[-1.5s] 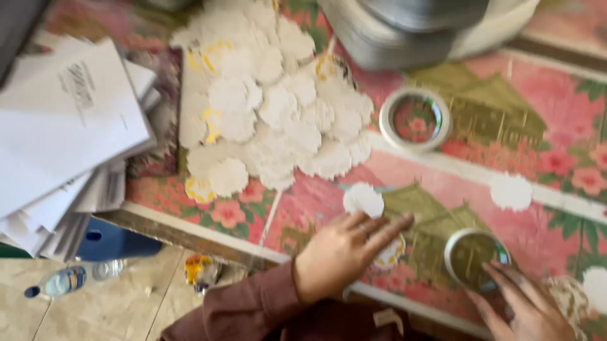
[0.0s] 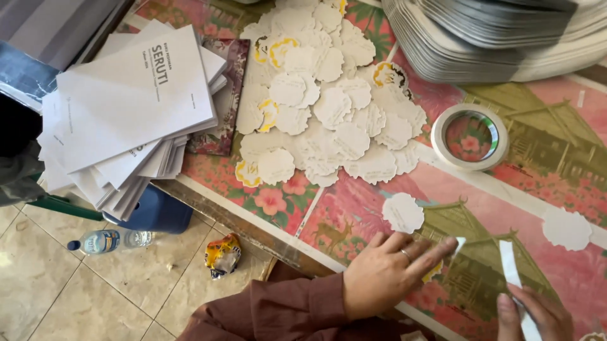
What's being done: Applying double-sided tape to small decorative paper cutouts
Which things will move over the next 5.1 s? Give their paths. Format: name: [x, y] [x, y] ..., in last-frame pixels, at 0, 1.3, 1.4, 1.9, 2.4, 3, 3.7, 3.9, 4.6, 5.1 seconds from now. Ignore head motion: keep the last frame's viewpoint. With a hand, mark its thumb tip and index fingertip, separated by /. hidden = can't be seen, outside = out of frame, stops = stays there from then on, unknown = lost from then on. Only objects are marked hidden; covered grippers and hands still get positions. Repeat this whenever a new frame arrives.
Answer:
thin roll of double-sided tape: [520, 303] [474, 302] [475, 305] [484, 300] [507, 330] [510, 330] outside outside outside [490, 331]
scalloped paper cutout: [432, 270] [427, 262] [429, 262] [429, 267] [446, 256] [438, 256] [439, 258] [443, 259] [441, 264] [446, 261]
small cutter blade: [458, 245] [448, 230] [444, 230] [438, 233] [476, 280] [434, 256] [450, 265] [473, 283] [453, 255] [458, 257]
left hand: [425, 270]/[455, 242] [410, 275]/[442, 228] [411, 276]/[441, 227] [417, 268]/[438, 228] [436, 267]/[473, 272] [401, 263]/[431, 248] [415, 270]/[445, 257] [430, 276]/[469, 272] [432, 275]/[449, 250] [428, 274]/[455, 250]
right hand: [504, 296]/[513, 289] [420, 269]/[437, 257] [419, 269]/[444, 241] [424, 276]/[439, 261] [459, 290]/[469, 264] [457, 284]/[456, 255] [455, 295]/[459, 273] [454, 292]/[453, 283] [444, 289]/[445, 291] [426, 286]/[424, 285]

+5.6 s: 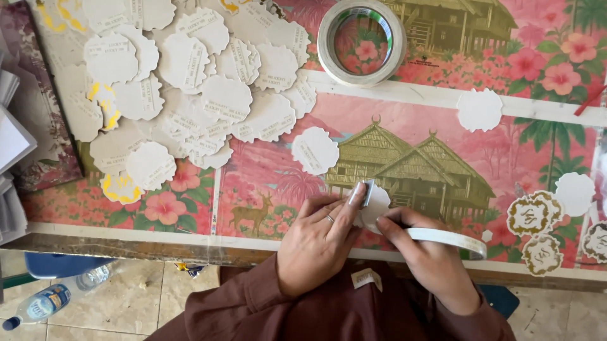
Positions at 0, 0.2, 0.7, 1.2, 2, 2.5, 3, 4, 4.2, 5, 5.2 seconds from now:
thin roll of double-sided tape: [446, 241] [454, 236] [450, 234] [458, 268] [471, 287] outside [512, 154] [481, 223] [488, 237] [444, 274] [461, 271]
scalloped paper cutout: [372, 207] [371, 208] [369, 205] [370, 204] [368, 206] [247, 176] stops
scalloped paper cutout: [480, 110] [480, 110] [480, 110] [480, 110] [480, 110] [480, 110] [475, 113] [367, 196] [359, 212] [359, 203] [361, 203]
small cutter blade: [366, 192] [366, 193] [379, 213] [389, 217] [310, 194] [260, 180] [297, 190] [388, 204] [358, 205] [368, 218] [366, 219]
left hand: [368, 225]/[363, 186] [367, 225]/[363, 187] [357, 225]/[374, 206] [366, 234]/[383, 212] [375, 246]/[397, 221] [255, 194]/[253, 182] [282, 201]/[293, 192] [351, 208]/[375, 194] [332, 228]/[354, 198] [336, 237]/[366, 215] [367, 254]/[365, 215]
right hand: [380, 221]/[380, 233] [386, 220]/[387, 237] [382, 216]/[379, 219] [395, 215]/[402, 202] [424, 245]/[429, 233] [600, 178]/[556, 197] [455, 125]/[489, 116] [429, 183]/[451, 154] [439, 204]/[448, 170] [391, 228]/[394, 201] [407, 226]/[410, 212]

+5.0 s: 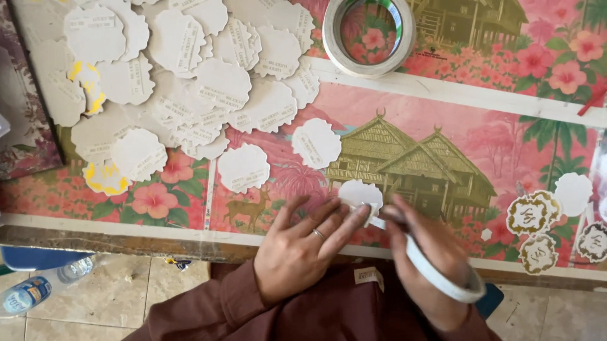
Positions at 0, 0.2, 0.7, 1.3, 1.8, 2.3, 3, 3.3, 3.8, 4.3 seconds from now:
thin roll of double-sided tape: [444, 272] [459, 268] [479, 277] [553, 257] [540, 245] [546, 272] [593, 268] [595, 246] outside outside
scalloped paper cutout: [360, 198] [361, 198] [359, 208] [359, 217] [301, 165] [293, 146] [282, 122] stops
small cutter blade: [368, 214] [365, 215] [387, 200] [405, 246] [257, 87] [287, 117] [308, 172] [337, 183] [349, 181] [598, 131]
plain white scalloped cutout: [572, 194] [572, 194] [572, 194] [572, 194] [572, 194] [572, 194] [572, 194] [471, 200] [551, 193] [563, 190]
gold-bordered paper cutout: [528, 215] [528, 215] [528, 215] [528, 215] [528, 215] [528, 215] [539, 209] [508, 227] [562, 222] hidden
left hand: [334, 233]/[366, 211] [365, 251]/[364, 210] [355, 219]/[385, 195] [366, 237]/[406, 241] [298, 159]/[254, 93] [285, 151]/[288, 111] [316, 199]/[313, 167] [339, 210]/[343, 179] [344, 212]/[352, 176] [547, 200]/[601, 124]
right hand: [390, 224]/[395, 197] [405, 223]/[409, 208] [453, 238]/[459, 229] [510, 212]/[520, 183] [490, 197]/[485, 178] [485, 223]/[495, 205] [541, 215]/[560, 194] [585, 211]/[561, 173] outside outside/[601, 164]

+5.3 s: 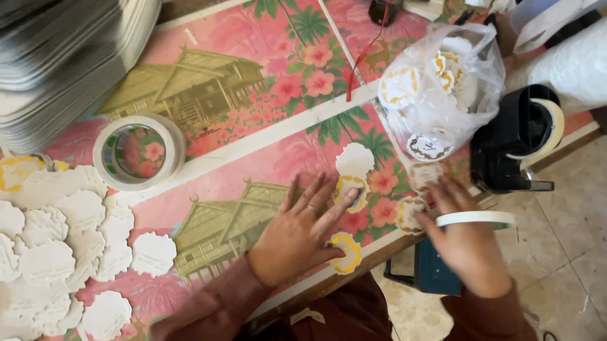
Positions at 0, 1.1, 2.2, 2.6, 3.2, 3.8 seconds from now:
thin roll of double-sided tape: [475, 221] [375, 194] stops
small cutter blade: [357, 196] [185, 252] [149, 121] [211, 189] [178, 204] [175, 211]
stack of gold-printed cutouts: hidden hidden [442, 82] [259, 223] [243, 232] [245, 231]
clear plastic bag of cutouts: [441, 90] [432, 88] [429, 95] [420, 102] stops
left hand: [342, 260]/[355, 193] [213, 287]/[177, 250] [196, 172]/[125, 126] [196, 227]/[228, 190] [209, 258]/[192, 202] [188, 252]/[193, 209]
right hand: [419, 215]/[429, 183] [429, 64]/[441, 74] [449, 99]/[486, 63] [259, 233]/[260, 196] [247, 242]/[253, 211] [270, 230]/[273, 205]

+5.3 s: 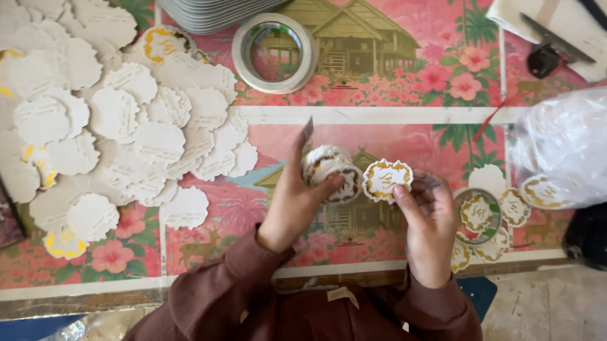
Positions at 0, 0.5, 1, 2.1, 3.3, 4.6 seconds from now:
thin roll of double-sided tape: [473, 216] [473, 216] [473, 216] [419, 251] [412, 231] [420, 171]
small cutter blade: [308, 129] [354, 74] [335, 154] [365, 209] [308, 225] [236, 167]
stack of gold-printed cutouts: [330, 174] [361, 130] [347, 126] stops
scalloped paper cutout: [387, 180] [395, 184] [330, 197] [330, 197] [329, 209] [241, 160]
left hand: [342, 178]/[308, 125] [364, 140]/[352, 71] [338, 196]/[336, 149] [366, 256]/[368, 204] [285, 241]/[302, 220] [251, 191]/[234, 159]
right hand: [399, 189]/[412, 175] [413, 190]/[433, 173] [388, 233]/[391, 221] [400, 271]/[426, 246] [357, 221]/[354, 202] [351, 150]/[387, 133]

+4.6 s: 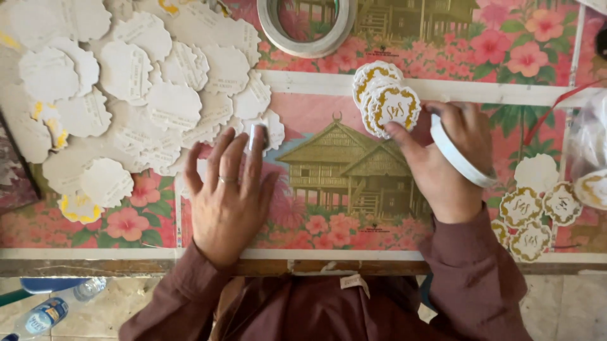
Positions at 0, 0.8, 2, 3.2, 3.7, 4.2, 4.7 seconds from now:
thin roll of double-sided tape: [461, 155] [483, 159] [437, 243] [433, 256] [468, 200] [479, 159] [468, 176]
small cutter blade: [259, 138] [442, 85] [347, 166] [347, 211] [346, 177] [345, 131] [438, 100]
scalloped paper cutout: [395, 110] [413, 124] [345, 196] [347, 194] [305, 160] [255, 136] [255, 136]
scalloped paper cutout: hidden hidden [395, 113] [395, 113] [395, 113] [408, 112] [416, 110]
left hand: [273, 166]/[258, 130] [403, 128]/[441, 76] [348, 222]/[345, 161] [356, 248]/[346, 208] [314, 200]/[325, 170] [335, 163]/[340, 122] [408, 131]/[438, 91]
right hand: [386, 128]/[430, 110] [421, 128]/[430, 124] [375, 224]/[372, 193] [382, 211]/[392, 201] [416, 155]/[433, 141] [427, 121]/[436, 128] [418, 132]/[430, 140]

